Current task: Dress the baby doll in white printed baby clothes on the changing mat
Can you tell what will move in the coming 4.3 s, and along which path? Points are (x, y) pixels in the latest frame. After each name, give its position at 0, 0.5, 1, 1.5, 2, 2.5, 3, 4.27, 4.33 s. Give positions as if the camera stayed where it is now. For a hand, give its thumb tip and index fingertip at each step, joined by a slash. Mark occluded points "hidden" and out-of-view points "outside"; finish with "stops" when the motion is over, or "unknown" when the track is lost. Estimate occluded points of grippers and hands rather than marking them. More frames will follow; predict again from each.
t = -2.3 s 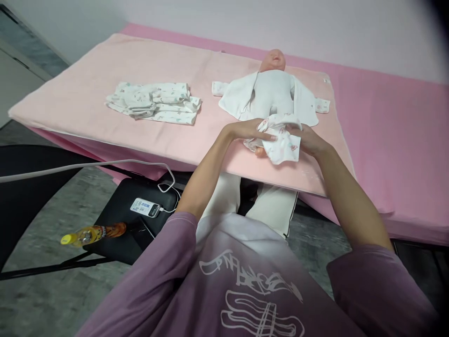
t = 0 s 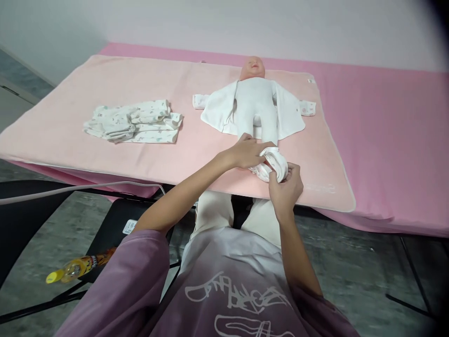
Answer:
white printed baby pants: (272, 164) (273, 164) (267, 150) (260, 147) (259, 152) (254, 145) (251, 136) (246, 127) (246, 126)
left hand: (265, 157)/(274, 153) (266, 164)/(273, 156) (263, 155)/(268, 147) (259, 151)/(266, 136) (251, 147)/(246, 151) (243, 127)/(235, 134) (234, 108)/(226, 116) (237, 87)/(235, 97) (237, 88)/(233, 97)
right hand: (274, 174)/(281, 167) (278, 170)/(283, 165) (276, 151)/(275, 147) (271, 155)/(276, 143) (260, 136)/(277, 142) (269, 123)/(272, 133) (274, 108)/(281, 120) (265, 90)/(266, 102) (263, 91)/(267, 102)

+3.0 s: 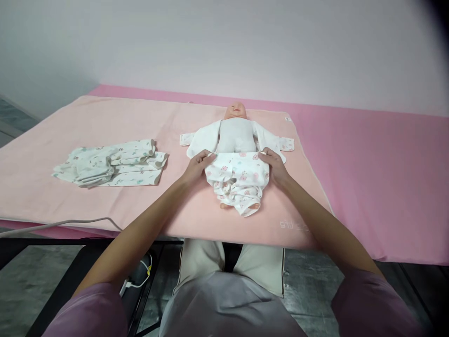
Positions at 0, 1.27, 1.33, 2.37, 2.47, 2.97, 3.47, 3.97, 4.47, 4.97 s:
white printed baby pants: (238, 179) (233, 169) (232, 167) (234, 161) (234, 160) (233, 163) (232, 162) (232, 159) (232, 159) (229, 150)
left hand: (218, 154)/(212, 160) (222, 132)/(221, 139) (222, 133)/(219, 139) (219, 127)/(220, 134) (218, 127)/(218, 132) (226, 123)/(218, 133) (219, 124)/(219, 130) (225, 118)/(220, 126) (224, 117)/(219, 121) (208, 185)/(208, 180)
right hand: (257, 154)/(266, 161) (248, 134)/(250, 143) (247, 135)/(252, 143) (247, 127)/(251, 137) (248, 126)/(251, 136) (242, 120)/(249, 132) (245, 121)/(249, 132) (244, 113)/(247, 123) (242, 114)/(246, 119) (230, 189)/(223, 183)

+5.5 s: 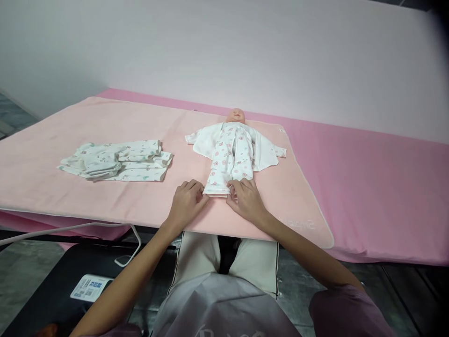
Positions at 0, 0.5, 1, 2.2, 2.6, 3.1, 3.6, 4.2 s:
white printed baby pants: (231, 159) (233, 160) (232, 167) (232, 167) (232, 167) (232, 167) (232, 164) (229, 168)
left hand: (205, 194)/(203, 196) (234, 198)/(232, 196) (176, 301)/(179, 293) outside outside (202, 239)/(207, 231) (227, 126)/(226, 124) (226, 126)/(220, 133)
right hand: (231, 193)/(227, 188) (249, 199)/(252, 197) (256, 258)/(256, 258) (251, 263)/(250, 256) (251, 265)/(250, 259) (264, 249)/(258, 240) (248, 137)/(249, 137) (240, 129)/(244, 134)

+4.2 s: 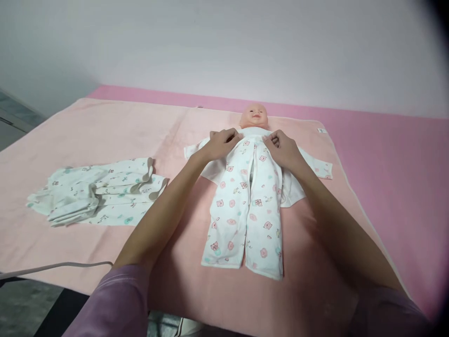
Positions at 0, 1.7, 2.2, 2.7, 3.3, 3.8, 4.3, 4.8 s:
white printed baby pants: (247, 198) (248, 190) (246, 212) stops
white printed baby shirt: (255, 159) (255, 159) (255, 159) (256, 156) (258, 157) (257, 149) (256, 152) (254, 154)
left hand: (242, 135)/(234, 145) (235, 135)/(234, 140) (221, 193)/(225, 184) (205, 172)/(194, 169) (256, 164)/(256, 159) (238, 142)/(242, 137) (255, 130)/(258, 122) (252, 138)/(260, 126)
right hand: (264, 138)/(269, 144) (277, 139)/(277, 149) (283, 211)/(276, 206) (314, 187)/(321, 185) (278, 160)/(279, 159) (292, 140)/(287, 155) (275, 115)/(280, 126) (269, 117)/(271, 125)

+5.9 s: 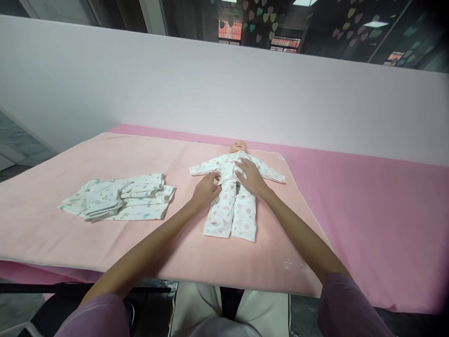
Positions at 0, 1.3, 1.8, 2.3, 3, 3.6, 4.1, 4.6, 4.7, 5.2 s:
white printed baby pants: (233, 208) (232, 206) (236, 207) (238, 210) (241, 197) (240, 209) stops
left hand: (219, 185)/(220, 179) (215, 217)/(206, 225) (233, 242)/(234, 233) (228, 225)/(219, 219) (225, 200)/(220, 202) (220, 241)/(215, 220) (231, 258)/(234, 229) (232, 184)/(233, 184) (233, 166)/(233, 167) (241, 169)/(240, 171)
right hand: (236, 172)/(234, 164) (232, 235)/(230, 234) (259, 239)/(256, 235) (262, 233)/(264, 225) (265, 200)/(258, 195) (261, 235)/(262, 216) (248, 253)/(246, 225) (251, 191)/(248, 186) (245, 171)/(245, 169) (245, 170)/(245, 168)

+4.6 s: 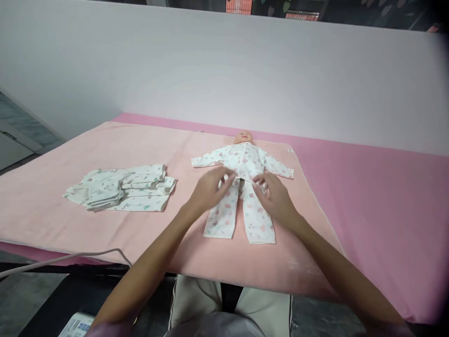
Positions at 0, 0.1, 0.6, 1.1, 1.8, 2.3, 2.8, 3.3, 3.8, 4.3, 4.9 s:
left hand: (234, 177)/(236, 177) (236, 157)/(236, 159) (245, 161)/(244, 163) (246, 159)/(242, 163) (243, 160)/(239, 164) (246, 161)/(241, 164) (246, 159)/(241, 163) (243, 152)/(244, 152) (243, 153)/(241, 155) (246, 152)/(242, 156) (248, 148)/(235, 152)
right hand: (255, 186)/(252, 181) (249, 164)/(249, 162) (249, 163)/(249, 160) (247, 161)/(249, 159) (244, 158)/(246, 160) (242, 160)/(249, 162) (246, 162)/(248, 160) (247, 152)/(249, 152) (246, 152)/(247, 151) (244, 152)/(249, 153) (248, 148)/(248, 154)

